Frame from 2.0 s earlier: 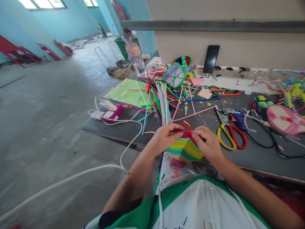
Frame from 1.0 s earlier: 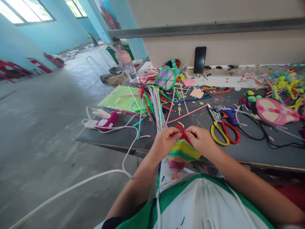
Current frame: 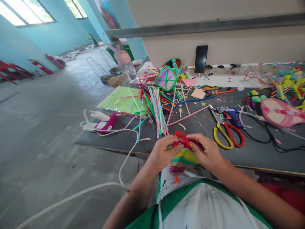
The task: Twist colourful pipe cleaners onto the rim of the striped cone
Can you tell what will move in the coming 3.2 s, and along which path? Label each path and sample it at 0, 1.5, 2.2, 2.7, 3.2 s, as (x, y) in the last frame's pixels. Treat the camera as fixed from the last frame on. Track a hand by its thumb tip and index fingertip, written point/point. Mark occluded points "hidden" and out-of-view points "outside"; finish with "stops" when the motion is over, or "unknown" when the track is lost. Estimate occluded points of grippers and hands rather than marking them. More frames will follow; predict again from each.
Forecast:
striped pipe-cleaner cone: (183, 157) (205, 148) (204, 152) (204, 156) (206, 155)
red pipe cleaner: (182, 136) (203, 115) (203, 126) (199, 137) (197, 134)
left hand: (184, 145)/(185, 147) (198, 122)/(199, 124) (200, 129)/(201, 123) (198, 145)/(191, 147) (195, 144)/(195, 142)
right hand: (191, 144)/(186, 140) (210, 126)/(208, 128) (211, 132)/(208, 135) (210, 137)/(206, 138) (208, 132)/(202, 133)

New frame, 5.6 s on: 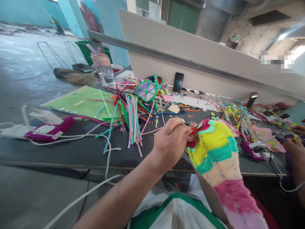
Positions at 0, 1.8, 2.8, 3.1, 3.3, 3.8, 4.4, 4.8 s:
striped pipe-cleaner cone: (218, 162) (196, 123) (196, 125) (194, 124) (201, 129) (198, 132) (199, 127) (197, 127)
red pipe cleaner: (193, 132) (199, 102) (196, 113) (196, 103) (201, 116) (196, 101) (195, 88) (188, 79)
left hand: (188, 132)/(193, 132) (172, 109)/(169, 97) (193, 122)/(194, 126) (188, 119)/(197, 94) (195, 108)/(209, 99) (196, 96)/(203, 98) (200, 92)/(200, 94) (195, 82)/(193, 91)

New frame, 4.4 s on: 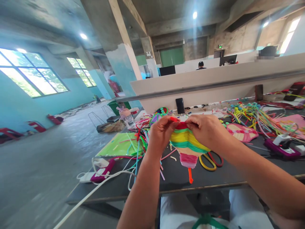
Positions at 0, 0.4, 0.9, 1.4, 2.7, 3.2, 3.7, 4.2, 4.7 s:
striped pipe-cleaner cone: (188, 142) (187, 142) (187, 144) (187, 145) (223, 154) (219, 157) (211, 155) (192, 144) (196, 150)
red pipe cleaner: (175, 120) (171, 116) (172, 115) (175, 115) (212, 119) (207, 121) (197, 120) (182, 120) (183, 126)
left hand: (178, 122)/(180, 122) (175, 116)/(177, 121) (182, 123)/(179, 124) (170, 116)/(171, 117) (207, 129)/(213, 129) (206, 133)/(210, 133) (197, 129)/(200, 128) (176, 120)/(178, 116) (179, 122)/(181, 124)
right hand: (190, 124)/(186, 126) (189, 125)/(184, 127) (189, 127)/(183, 128) (191, 127)/(180, 125) unknown

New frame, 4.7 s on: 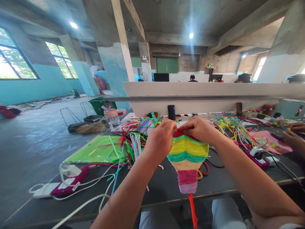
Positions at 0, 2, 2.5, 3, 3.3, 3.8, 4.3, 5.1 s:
striped pipe-cleaner cone: (188, 158) (183, 162) (182, 165) (183, 173) (183, 173) (182, 175) (183, 177) (178, 174)
red pipe cleaner: (177, 132) (167, 135) (167, 139) (174, 150) (174, 152) (174, 157) (175, 160) hidden
left hand: (173, 129)/(176, 131) (173, 138)/(171, 144) (170, 140)/(170, 145) (171, 149)/(172, 148) (170, 154)/(172, 153) (173, 157)/(173, 160) (174, 158)/(173, 163) (171, 157)/(169, 160)
right hand: (185, 133)/(176, 133) (179, 145)/(182, 149) (179, 148)/(180, 152) (180, 152)/(178, 156) (180, 153)/(176, 156) (179, 160)/(177, 162) (178, 160)/(177, 163) (186, 146)/(178, 149)

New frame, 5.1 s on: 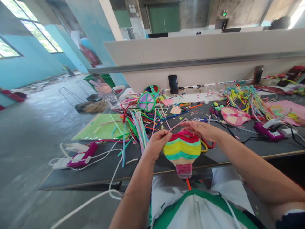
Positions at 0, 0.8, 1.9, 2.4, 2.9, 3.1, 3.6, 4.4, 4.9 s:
striped pipe-cleaner cone: (183, 151) (179, 152) (175, 146) stops
left hand: (173, 134)/(172, 137) (177, 134)/(176, 139) (169, 128)/(170, 131) (169, 127)/(170, 131) (143, 122)/(143, 123) (130, 122)/(130, 124) (129, 129)/(128, 131) (148, 120)/(148, 121) (144, 126)/(147, 123)
right hand: (191, 122)/(181, 125) (181, 139)/(179, 133) (177, 129)/(173, 127) (178, 133)/(173, 130) stops

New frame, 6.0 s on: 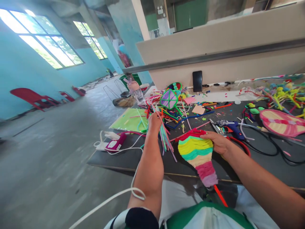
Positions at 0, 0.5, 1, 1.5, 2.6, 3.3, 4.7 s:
bunch of pastel pipe cleaners: (164, 135) (164, 135) (164, 135) (164, 135) (172, 124) (168, 129) (167, 135)
left hand: (163, 116)/(162, 114) (159, 116)/(160, 117) (162, 118)/(160, 121) unknown

